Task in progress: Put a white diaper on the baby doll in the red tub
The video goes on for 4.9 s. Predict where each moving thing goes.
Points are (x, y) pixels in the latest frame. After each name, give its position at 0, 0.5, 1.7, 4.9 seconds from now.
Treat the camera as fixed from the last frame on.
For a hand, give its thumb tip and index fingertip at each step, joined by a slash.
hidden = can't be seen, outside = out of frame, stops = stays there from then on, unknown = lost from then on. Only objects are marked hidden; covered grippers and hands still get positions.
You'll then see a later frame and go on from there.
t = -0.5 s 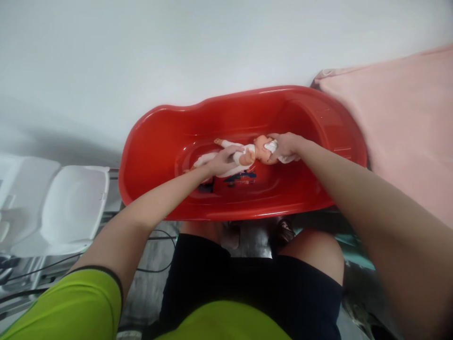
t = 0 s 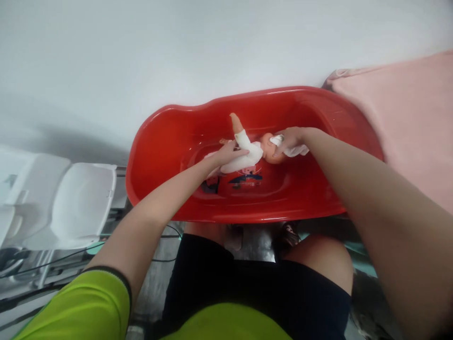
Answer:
baby doll with white body: (243, 157) (245, 150) (242, 146) (238, 143)
right hand: (273, 157)/(274, 145) (273, 152)/(275, 141) (267, 140)/(278, 136) unknown

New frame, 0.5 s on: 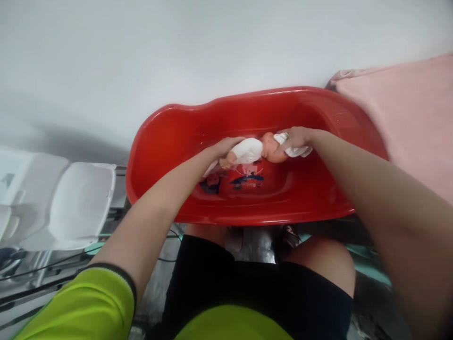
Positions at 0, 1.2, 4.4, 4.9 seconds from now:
baby doll with white body: (246, 151) (244, 147) (240, 144) (239, 145)
small white cloth: (291, 145) (291, 141) hidden (251, 137)
right hand: (275, 153)/(276, 142) (269, 141)/(280, 137) unknown

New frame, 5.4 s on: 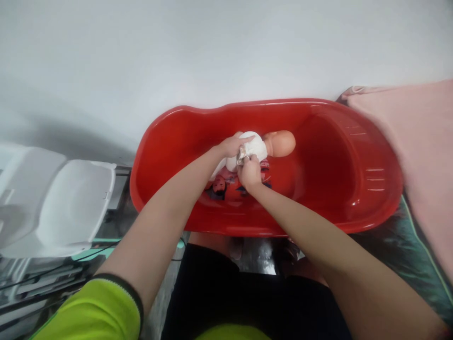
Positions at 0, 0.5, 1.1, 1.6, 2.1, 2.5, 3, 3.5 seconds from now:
small white cloth: (242, 155) (254, 147) (256, 147) (243, 160) (260, 141) (227, 154) (261, 140) hidden
left hand: (253, 137)/(249, 137) (243, 144)/(254, 135) (241, 146)/(252, 136) (244, 146)/(251, 136) (234, 158)/(240, 140) (234, 152)/(237, 146) stops
right hand: (241, 165)/(240, 162) (256, 150)/(252, 146) (256, 153)/(255, 148) (245, 165)/(245, 162) (257, 147)/(260, 136) (229, 160)/(227, 149) (263, 149)/(265, 138) unknown

